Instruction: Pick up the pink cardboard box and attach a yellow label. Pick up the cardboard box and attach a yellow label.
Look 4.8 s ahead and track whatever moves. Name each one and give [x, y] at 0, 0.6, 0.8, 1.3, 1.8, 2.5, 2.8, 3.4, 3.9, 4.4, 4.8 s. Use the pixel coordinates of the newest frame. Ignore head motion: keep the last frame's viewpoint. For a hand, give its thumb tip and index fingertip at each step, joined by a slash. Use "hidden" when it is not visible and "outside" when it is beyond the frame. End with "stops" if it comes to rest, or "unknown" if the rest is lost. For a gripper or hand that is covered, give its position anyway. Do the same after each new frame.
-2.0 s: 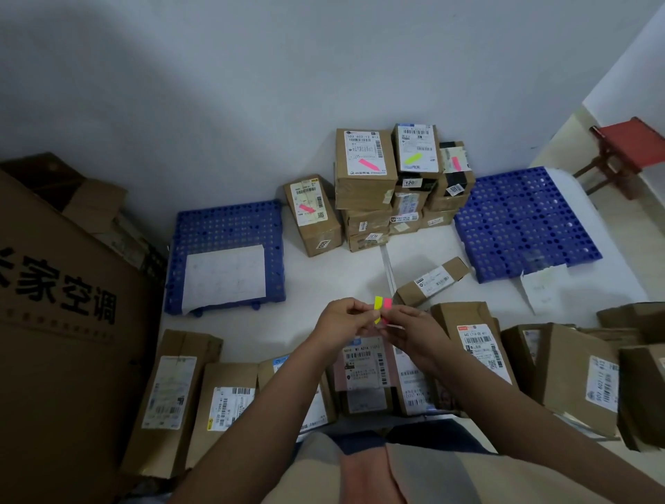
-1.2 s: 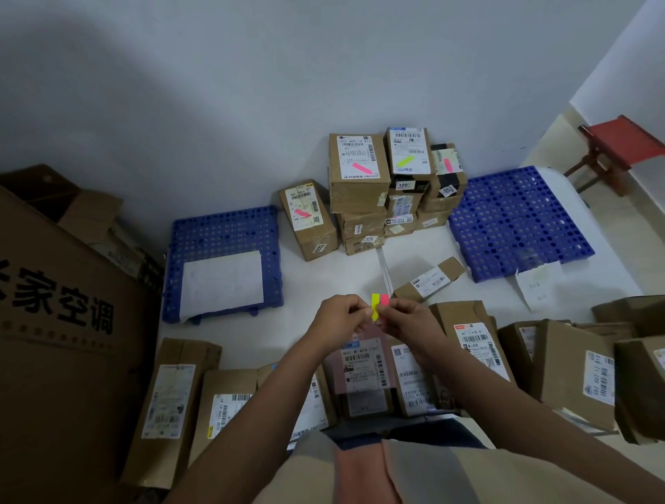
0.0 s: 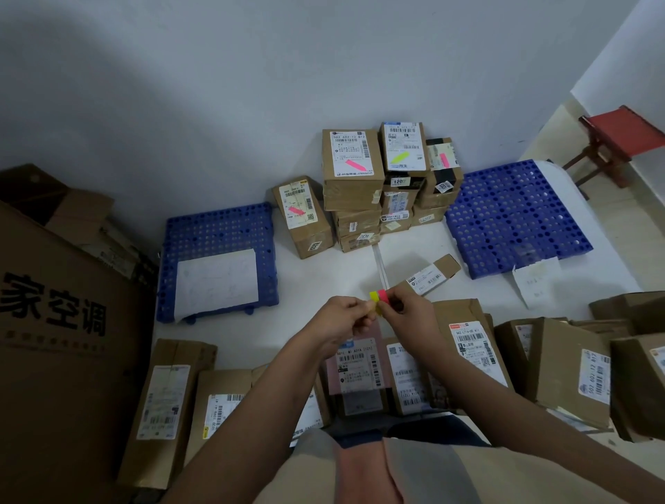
yellow and pink sticky label pad: [379, 298] [384, 329] [378, 343] [365, 359] [386, 325] [375, 250] [395, 252] [465, 257] [457, 265] [472, 250] [452, 266]
pink cardboard box: [355, 360] [355, 360] [355, 360] [355, 360] [356, 347] [278, 215] [294, 182] [294, 189] stops
small flat cardboard box: [426, 279] [426, 279] [426, 279] [426, 279] [426, 279] [426, 279] [426, 279] [427, 281] [391, 262] [403, 283] [412, 285]
yellow label: [372, 298] [354, 369] [355, 372] [350, 375] [353, 370] [281, 229] [293, 193] stops
left hand: [372, 303]/[376, 314] [348, 370]/[339, 375] [348, 373]/[337, 380] [343, 370]/[326, 368] [336, 332]/[331, 336] [273, 229]/[264, 231] [283, 196]/[282, 197] [419, 299]/[402, 273] [372, 274]/[369, 279] [378, 301]/[378, 271] [389, 288]/[383, 274]
right hand: [378, 301]/[379, 302] [383, 330]/[380, 333] [378, 342]/[372, 346] [363, 357]/[358, 361] [381, 322]/[374, 326] [375, 254]/[366, 251] [395, 254]/[387, 254] [464, 261]/[456, 258] [455, 265]/[446, 265] [469, 254]/[452, 256] [447, 268]/[440, 266]

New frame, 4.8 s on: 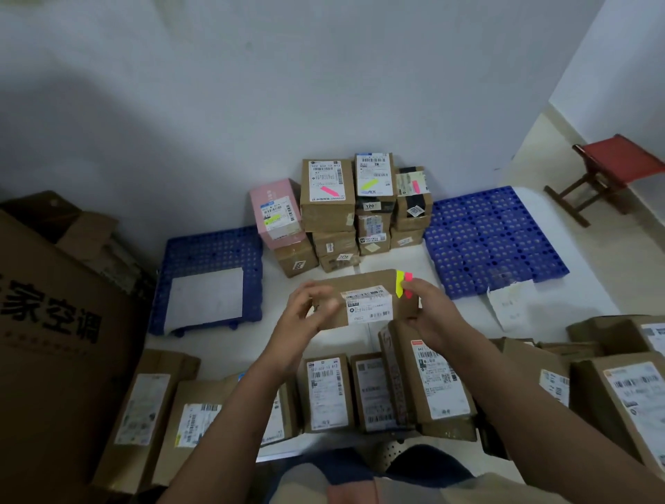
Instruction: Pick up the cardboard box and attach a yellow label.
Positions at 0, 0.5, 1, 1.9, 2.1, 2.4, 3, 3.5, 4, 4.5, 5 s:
yellow and pink sticky label pad: [403, 283] [382, 280] [361, 285] [341, 317] [355, 340] [352, 351] [344, 340] stops
small flat cardboard box: [363, 299] [332, 285] [314, 300] [299, 328] [320, 352] [331, 362] stops
left hand: [336, 301]/[334, 288] [296, 298]/[291, 273] [272, 288]/[275, 286] [273, 337]/[264, 312] [292, 352]/[289, 319] [301, 357]/[301, 327] [337, 346]/[334, 345] [335, 337]/[335, 344] [334, 337]/[334, 342] [336, 339]/[333, 340] [328, 330]/[329, 338]
right hand: [399, 284]/[393, 282] [379, 277]/[369, 272] [356, 287]/[353, 285] [341, 314]/[332, 314] [355, 335]/[353, 351] [352, 356]/[348, 357] [341, 340]/[338, 340] [343, 334]/[340, 337] stops

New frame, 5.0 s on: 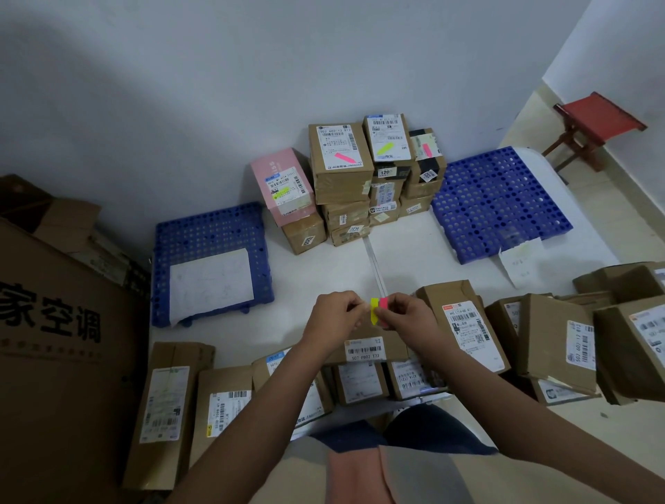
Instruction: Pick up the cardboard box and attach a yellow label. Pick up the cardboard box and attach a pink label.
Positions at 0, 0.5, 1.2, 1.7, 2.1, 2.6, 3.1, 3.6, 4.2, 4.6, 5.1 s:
yellow and pink sticky label pad: [378, 309] [387, 307] [388, 332] [377, 336] [386, 325] [393, 283] [368, 233] [363, 273] [314, 342] [338, 276] [389, 267]
small flat cardboard box: [365, 337] [365, 337] [365, 337] [365, 337] [361, 333] [348, 298] [262, 190] [279, 175] stops
square cardboard box with diamond mark: [292, 389] [292, 389] [292, 389] [292, 389] [292, 389] [292, 389] [292, 389] [292, 389] [287, 371] [306, 300] [352, 292]
yellow label: [373, 306] [373, 303] [365, 342] [362, 343] [357, 342] [342, 305] [268, 185] [285, 172] stops
left hand: [364, 304]/[365, 311] [364, 304]/[366, 315] [357, 340]/[355, 347] [357, 339]/[351, 350] [331, 309]/[317, 305] [315, 280]/[309, 279] [257, 213]/[256, 221] [268, 252]/[260, 251] [259, 357]/[247, 337] [266, 282]/[273, 290] [312, 270]/[316, 275]
right hand: [376, 310]/[377, 310] [386, 307]/[387, 307] [386, 332]/[383, 332] [373, 333]/[371, 337] [383, 321]/[384, 327] [392, 282]/[387, 277] [367, 233]/[362, 235] [362, 271]/[358, 272] [315, 344]/[312, 346] [337, 275]/[331, 280] [386, 265]/[385, 270]

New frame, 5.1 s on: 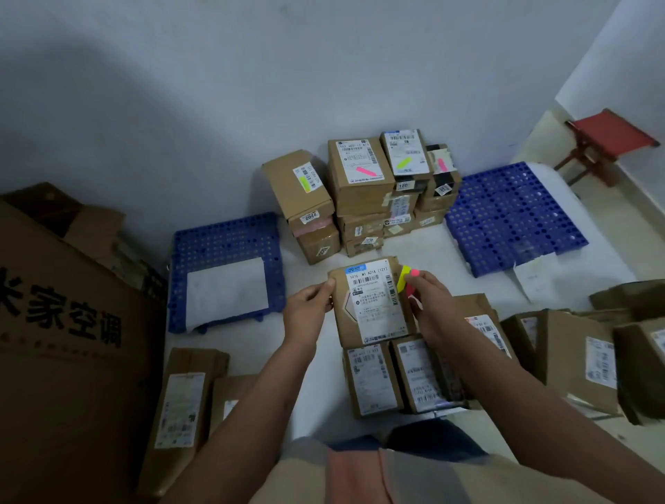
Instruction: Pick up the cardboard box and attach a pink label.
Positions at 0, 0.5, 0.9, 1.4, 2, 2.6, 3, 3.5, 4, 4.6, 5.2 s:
yellow and pink sticky label pad: [407, 279] [398, 320] [393, 307] [359, 310] [355, 303] [353, 298] [345, 298] [355, 300] [344, 303] [327, 319] [326, 324]
square cardboard box with diamond mark: [371, 302] [366, 345] [364, 350] stops
pink label: hidden hidden hidden hidden hidden [365, 291] [365, 287] [359, 288] [371, 289] [372, 366] [376, 368]
left hand: [331, 280]/[335, 285] [328, 316]/[329, 332] [327, 308]/[319, 323] [352, 301]/[356, 306] [349, 293]/[354, 300] [354, 291]/[354, 300] [345, 289]/[343, 283] [359, 286]/[364, 294] [351, 298]/[349, 308] [328, 314]/[329, 325] [328, 320]/[331, 330]
right hand: [404, 277]/[403, 281] [396, 319]/[391, 318] [390, 309]/[387, 312] [362, 307]/[364, 303] [365, 299]/[363, 308] [369, 288]/[366, 290] [369, 293]/[366, 295] [366, 294]/[360, 297] [378, 296]/[376, 298] [376, 362]/[375, 357] [375, 335]/[395, 322]

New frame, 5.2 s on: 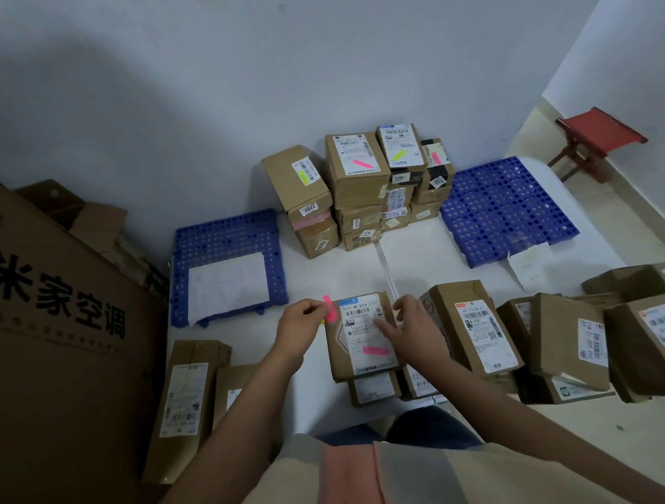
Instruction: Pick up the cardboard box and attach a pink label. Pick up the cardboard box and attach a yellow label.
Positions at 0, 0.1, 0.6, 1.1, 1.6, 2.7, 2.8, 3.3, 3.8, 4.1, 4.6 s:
yellow and pink sticky label pad: [326, 310] [322, 309] [332, 257] [309, 269] [316, 282] [307, 294] [305, 298] [270, 313] [273, 312] [308, 251] [389, 278]
square cardboard box with diamond mark: [363, 336] [364, 335] [361, 291] [342, 271] [347, 258] stops
long cardboard box: [185, 406] [185, 406] [185, 406] [185, 406] [185, 406] [185, 406] [185, 406] [195, 402] [181, 377] [216, 291] [336, 280]
pink label: [375, 351] [376, 350] [375, 297] [348, 278] [347, 265] [347, 265] [347, 265] [347, 265] [347, 265] hidden hidden
left hand: [327, 306]/[331, 315] [328, 303]/[329, 311] [335, 254]/[337, 257] [312, 265]/[315, 269] [315, 275]/[320, 281] [309, 288]/[310, 285] [304, 289]/[306, 287] [198, 369]/[171, 350] [208, 372]/[170, 340] [231, 316]/[229, 254] [324, 298]/[374, 270]
right hand: [374, 319]/[392, 307] [380, 314]/[397, 306] [374, 295]/[384, 286] [356, 290]/[367, 286] [321, 280]/[318, 285] [314, 297]/[314, 301] [309, 296]/[312, 297] [275, 312]/[275, 313] [278, 313]/[276, 314] [309, 256]/[306, 254] [382, 275]/[383, 284]

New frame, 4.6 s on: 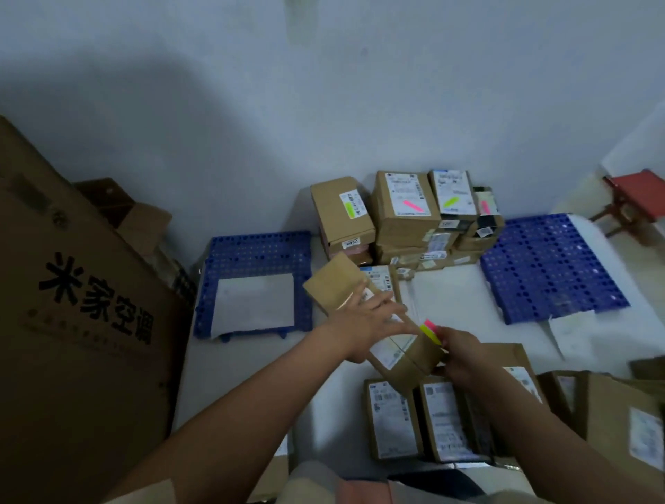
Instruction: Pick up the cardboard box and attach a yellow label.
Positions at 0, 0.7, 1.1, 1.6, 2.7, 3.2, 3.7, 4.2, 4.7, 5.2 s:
yellow and pink sticky label pad: [431, 331] [418, 330] [415, 316] [395, 302] [391, 293] [390, 288] [390, 288] [390, 288] [390, 287] [394, 283]
yellow label: hidden hidden hidden hidden hidden hidden [384, 285] [369, 275] [371, 326] [370, 324]
left hand: [361, 341]/[418, 321] [382, 337]/[351, 304] [371, 323]/[345, 304] [354, 304]/[350, 293] [385, 299]/[382, 302] [384, 295]/[383, 299] [383, 289]/[383, 299] [366, 282]/[373, 288] [366, 328]/[368, 337] [367, 313]/[349, 322]
right hand: [423, 327]/[424, 336] [421, 330]/[410, 331] [421, 319]/[416, 320] [395, 309]/[397, 309] [387, 297]/[384, 297] [386, 290]/[382, 294] [384, 289]/[384, 291] [385, 289]/[387, 291] [386, 288]/[387, 288] [393, 285]/[392, 286]

